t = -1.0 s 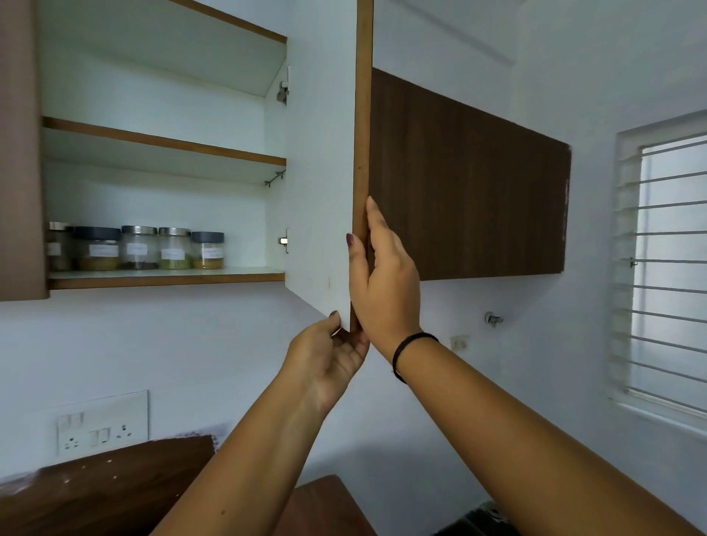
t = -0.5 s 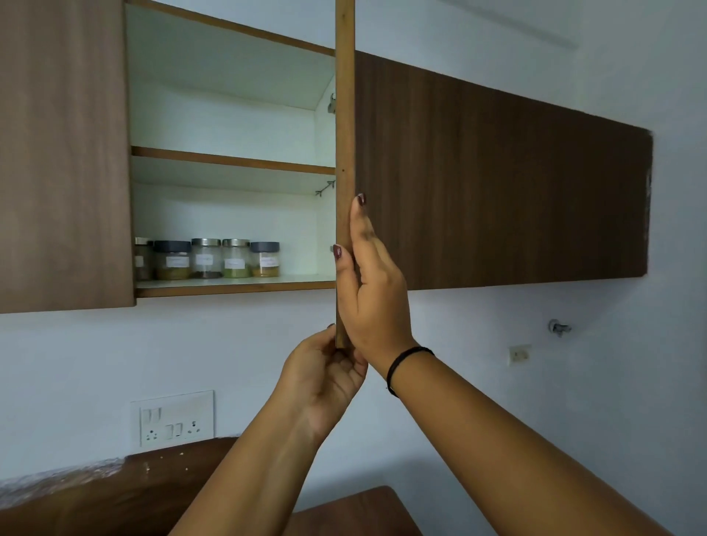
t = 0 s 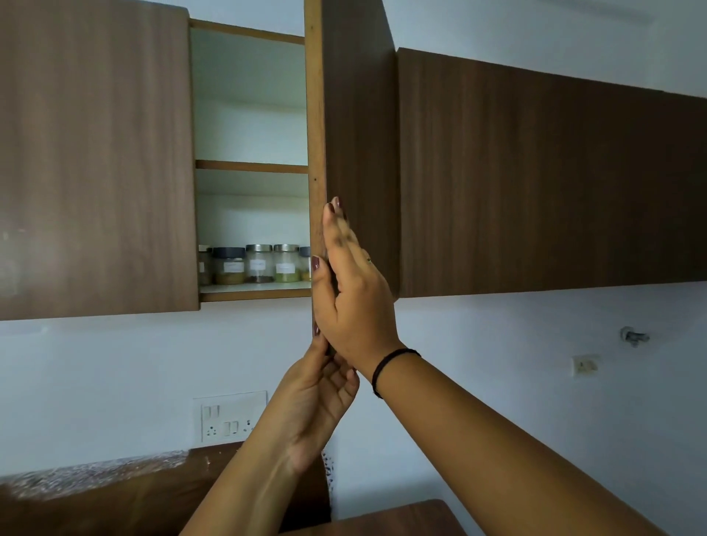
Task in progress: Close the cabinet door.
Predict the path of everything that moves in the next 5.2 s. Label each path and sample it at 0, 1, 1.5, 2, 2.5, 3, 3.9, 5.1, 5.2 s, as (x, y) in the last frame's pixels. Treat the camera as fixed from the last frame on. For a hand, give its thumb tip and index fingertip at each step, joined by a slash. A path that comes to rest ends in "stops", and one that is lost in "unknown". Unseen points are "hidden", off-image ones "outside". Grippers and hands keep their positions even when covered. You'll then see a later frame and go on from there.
brown wooden cabinet door: (358, 155) (305, 166) (290, 172) (282, 177) (279, 184) (282, 185) (285, 186) (270, 206) (266, 212)
left hand: (327, 327)/(354, 331) (238, 326)/(233, 280) (214, 320)/(203, 280) (201, 315)/(192, 282) (201, 315)/(193, 283) (196, 312)/(190, 280) (198, 307)/(193, 279) (200, 304)/(186, 273) (199, 303)/(186, 273)
right hand: (323, 257)/(333, 205) (238, 269)/(251, 223) (209, 272)/(219, 233) (198, 273)/(208, 241) (198, 274)/(201, 244) (198, 272)/(207, 242) (198, 272)/(210, 241) (200, 283)/(207, 254) (200, 284)/(207, 254)

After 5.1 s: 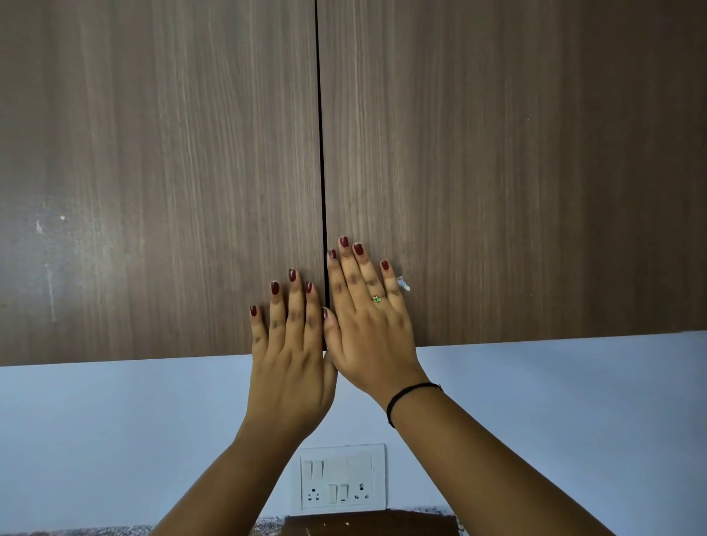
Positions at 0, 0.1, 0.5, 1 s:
brown wooden cabinet door: (462, 157) (452, 169) stops

